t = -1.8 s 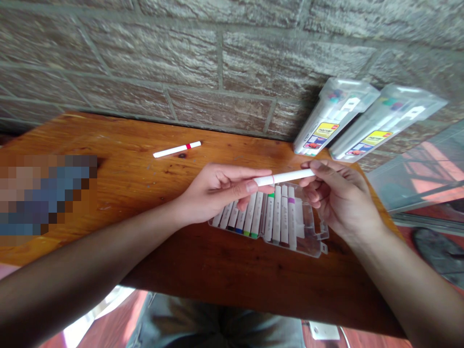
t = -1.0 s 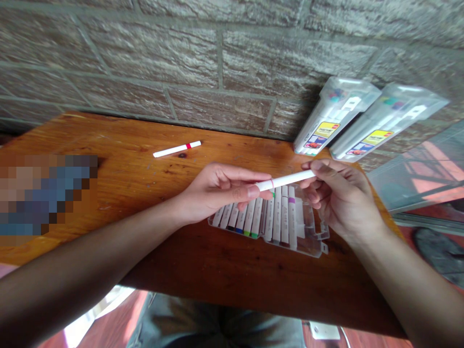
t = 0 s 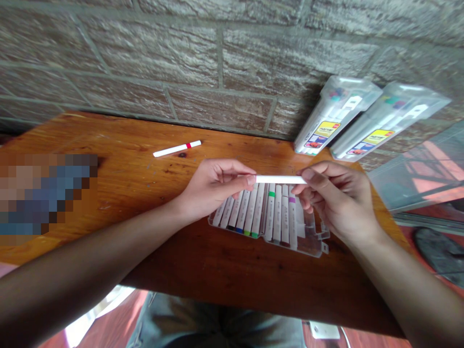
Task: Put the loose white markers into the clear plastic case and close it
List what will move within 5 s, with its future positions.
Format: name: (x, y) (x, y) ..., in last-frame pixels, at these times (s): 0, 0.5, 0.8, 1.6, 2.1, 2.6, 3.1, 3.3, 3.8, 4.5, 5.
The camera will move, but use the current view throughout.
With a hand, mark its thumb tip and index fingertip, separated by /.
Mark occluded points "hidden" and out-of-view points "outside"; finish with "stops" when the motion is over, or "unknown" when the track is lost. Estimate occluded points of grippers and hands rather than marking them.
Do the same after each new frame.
white marker with pink end: (277, 179) (277, 189) (276, 195) (280, 203) (279, 200) (274, 198) (272, 194) (273, 193) (271, 188) (269, 181) (270, 179)
left hand: (262, 182)/(258, 179) (262, 191)/(257, 187) (265, 197)/(260, 194) (263, 208)/(269, 205) (269, 205)/(268, 200) (266, 200)/(266, 197) (262, 189)/(262, 191) (261, 185)/(261, 189) (255, 174)/(254, 182) (248, 164)/(245, 176) (248, 163)/(243, 175)
right hand: (302, 171)/(300, 179) (280, 192)/(287, 188) (275, 201)/(282, 199) (266, 209)/(279, 206) (270, 207)/(277, 207) (269, 207)/(274, 202) (274, 199)/(272, 195) (275, 199)/(272, 190) (278, 195)/(275, 186) (287, 194)/(283, 182) (295, 188)/(288, 178)

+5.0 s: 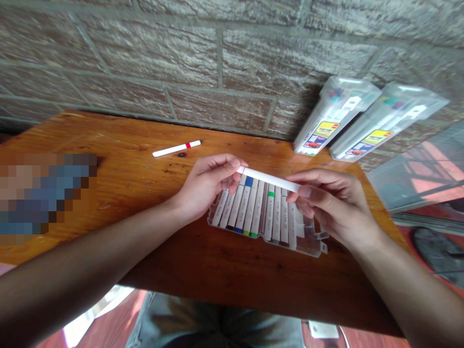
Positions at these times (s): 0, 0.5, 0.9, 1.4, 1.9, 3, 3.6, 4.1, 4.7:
white marker with pink end: (269, 179) (270, 179) (270, 179) (271, 180) (271, 176) (274, 171) (280, 172) (280, 173) (276, 176)
left hand: (248, 162)/(243, 175) (248, 163)/(243, 175) (247, 163)/(244, 176) (247, 163)/(244, 176) (247, 163)/(247, 171) (248, 163)/(258, 162) (250, 171)/(266, 166) (254, 171)/(265, 168) (256, 175)/(261, 172)
right hand: (295, 188)/(287, 178) (296, 189)/(289, 179) (298, 191)/(292, 179) (300, 192)/(294, 178) (305, 180)/(297, 172) (303, 172)/(299, 168) (307, 171)/(301, 165) (307, 170)/(302, 166) (303, 172)/(300, 170)

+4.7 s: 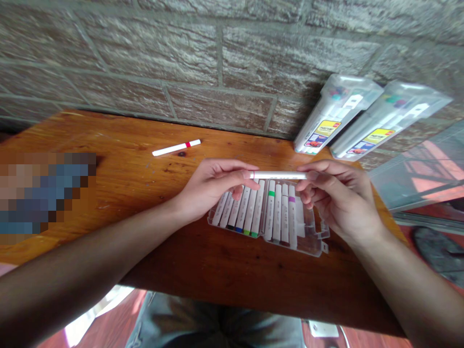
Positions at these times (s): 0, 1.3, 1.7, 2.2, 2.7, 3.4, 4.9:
white marker with pink end: (277, 175) (275, 193) (278, 199) (281, 202) (278, 198) (275, 189) (271, 173)
left hand: (256, 174)/(261, 171) (264, 196)/(265, 192) (265, 202)/(268, 201) (269, 209)/(272, 201) (267, 203)/(268, 200) (263, 188)/(261, 186) (248, 163)/(251, 170)
right hand: (304, 171)/(301, 170) (275, 198)/(278, 195) (270, 205)/(274, 204) (269, 205)/(278, 208) (271, 203)/(273, 205) (276, 194)/(274, 188) (305, 170)/(295, 169)

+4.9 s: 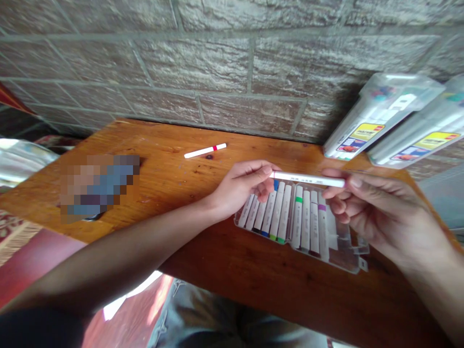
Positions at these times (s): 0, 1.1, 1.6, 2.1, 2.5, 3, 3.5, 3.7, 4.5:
white marker with pink end: (303, 179) (304, 178) (305, 178) (312, 174) (316, 175) (316, 178) (316, 179) (317, 179) (313, 178)
left hand: (279, 168)/(280, 175) (278, 168)/(277, 179) (287, 170)/(285, 179) (282, 168)/(288, 164) (289, 181)/(300, 166) (296, 189)/(304, 172) (289, 177)/(299, 172) (290, 174)/(301, 173) (285, 179)/(288, 172)
right hand: (343, 178)/(330, 176) (349, 179)/(328, 172) (340, 178)/(331, 170) (346, 171)/(338, 168) (349, 168)/(349, 168) (349, 170)/(345, 170) stops

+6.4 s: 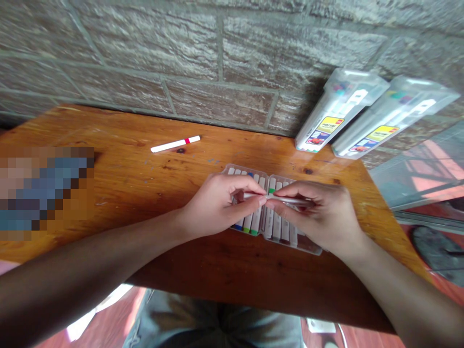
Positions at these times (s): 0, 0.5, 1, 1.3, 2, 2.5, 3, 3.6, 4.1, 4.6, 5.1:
white marker with pink end: (278, 198) (278, 199) (276, 198) (272, 193) (271, 181) (275, 175) (277, 173) (278, 169) (279, 168) (279, 169) (256, 171)
left hand: (267, 200)/(267, 202) (267, 204)/(272, 201) (270, 203)/(269, 200) (267, 192)/(265, 192) (259, 173)/(250, 186) (257, 168)/(247, 185) (255, 167)/(247, 183) (257, 164)/(247, 183) (255, 162)/(248, 182) (255, 164)/(247, 179) (256, 161)/(254, 161)
right hand: (269, 206)/(274, 203) (269, 207)/(274, 205) (271, 205)/(272, 203) (271, 198)/(270, 193) (289, 183)/(284, 176) (303, 176)/(293, 170) (310, 173)/(298, 165) (312, 169)/(300, 162) (314, 169)/(303, 157) (313, 176)/(304, 160) (276, 198)/(273, 192)

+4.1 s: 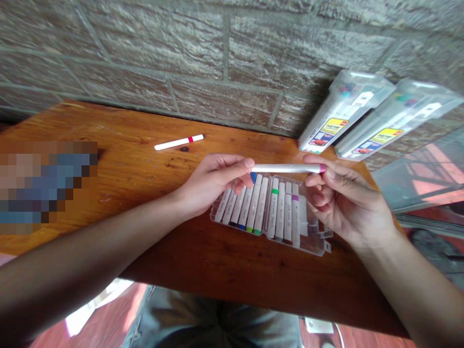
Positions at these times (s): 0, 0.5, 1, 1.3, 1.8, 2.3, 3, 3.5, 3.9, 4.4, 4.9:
white marker with pink end: (284, 168) (284, 169) (261, 171) (266, 186) (282, 221) (284, 223) (284, 225) (284, 224) (284, 224) (283, 219) (261, 190)
left hand: (260, 162)/(252, 182) (260, 163)/(251, 178) (261, 161)/(259, 161) (272, 185)/(276, 179) (279, 227)/(297, 213) (280, 226)/(295, 215) (279, 223)/(297, 215) (280, 226)/(297, 217) (279, 226)/(294, 215) (280, 226)/(288, 212) (269, 168)/(265, 181)
right hand: (320, 170)/(308, 158) (318, 177)/(310, 161) (280, 198)/(277, 192) (274, 207)/(270, 200) (278, 207)/(270, 201) (277, 207)/(270, 201) (278, 207)/(269, 201) (279, 207)/(270, 202) (278, 207)/(269, 202) (277, 208)/(268, 205) (279, 216)/(268, 213)

